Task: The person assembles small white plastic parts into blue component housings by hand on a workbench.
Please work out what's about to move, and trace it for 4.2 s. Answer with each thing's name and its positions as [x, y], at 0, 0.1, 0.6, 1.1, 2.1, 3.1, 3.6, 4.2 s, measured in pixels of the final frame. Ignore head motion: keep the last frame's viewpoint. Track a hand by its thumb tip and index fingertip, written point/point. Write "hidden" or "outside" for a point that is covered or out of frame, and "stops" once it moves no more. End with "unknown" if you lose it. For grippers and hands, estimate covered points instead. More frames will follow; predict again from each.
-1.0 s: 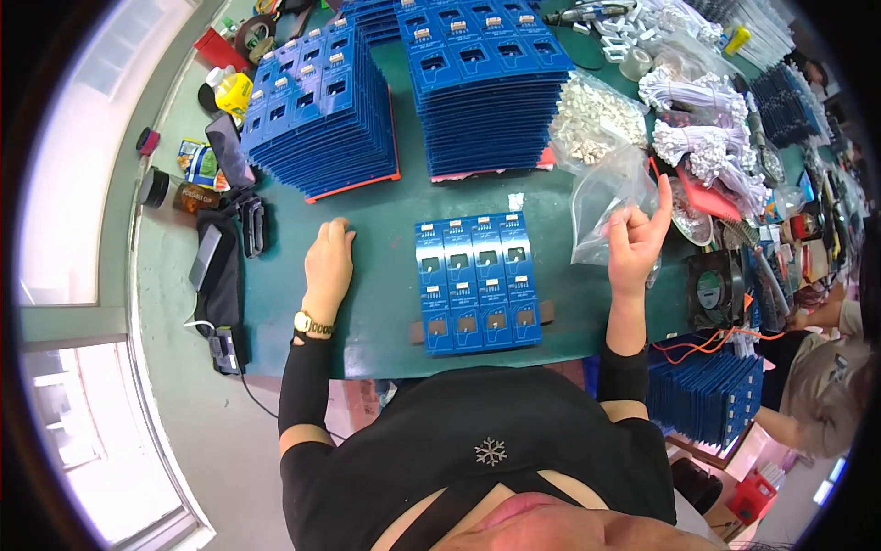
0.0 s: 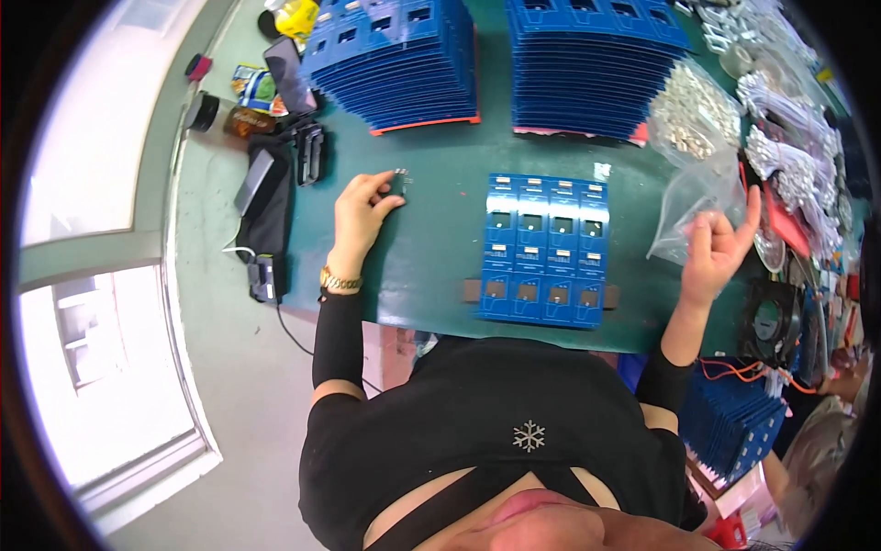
clear plastic bag with small metal parts: [695, 214] [697, 207] [693, 205] [688, 204] [721, 212] [703, 207] [715, 212] [793, 243]
left hand: [398, 203]/[392, 174] [400, 198]/[397, 172] [403, 187]/[397, 180] [404, 182]/[401, 176] [693, 205]/[699, 202] [388, 172]/[382, 169] [686, 195]/[698, 192] [454, 208]/[461, 201]
right hand: [700, 215]/[753, 191] [700, 214]/[752, 191] [694, 214]/[746, 186] [688, 211]/[737, 180] [707, 219]/[763, 200] [698, 221]/[757, 200] [712, 216]/[763, 199] [847, 248]/[857, 219]

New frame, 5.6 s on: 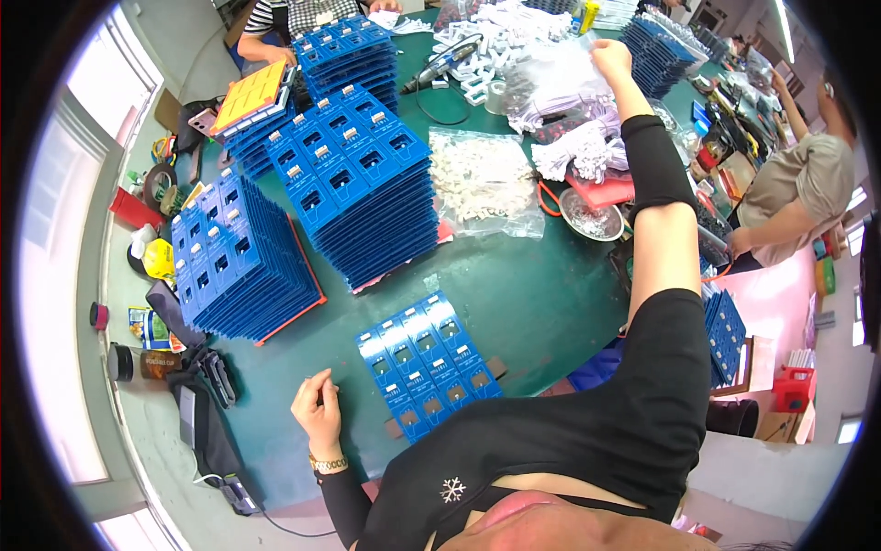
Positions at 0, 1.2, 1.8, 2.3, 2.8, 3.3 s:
clear plastic bag with small metal parts: [556, 85] [514, 131] stops
blue circuit board panel: [428, 366] [428, 366] [427, 372] [426, 348] [285, 234] [209, 210]
left hand: [326, 380]/[328, 372] [360, 392]/[357, 384] [363, 395]/[361, 387] [365, 395]/[363, 389] [369, 394]/[365, 385] [379, 395]/[375, 385]
right hand: [590, 48]/[593, 45] [514, 378]/[506, 379] [507, 380]/[506, 381] [540, 337]/[536, 330] [411, 219]/[394, 218] [264, 200]/[263, 197]

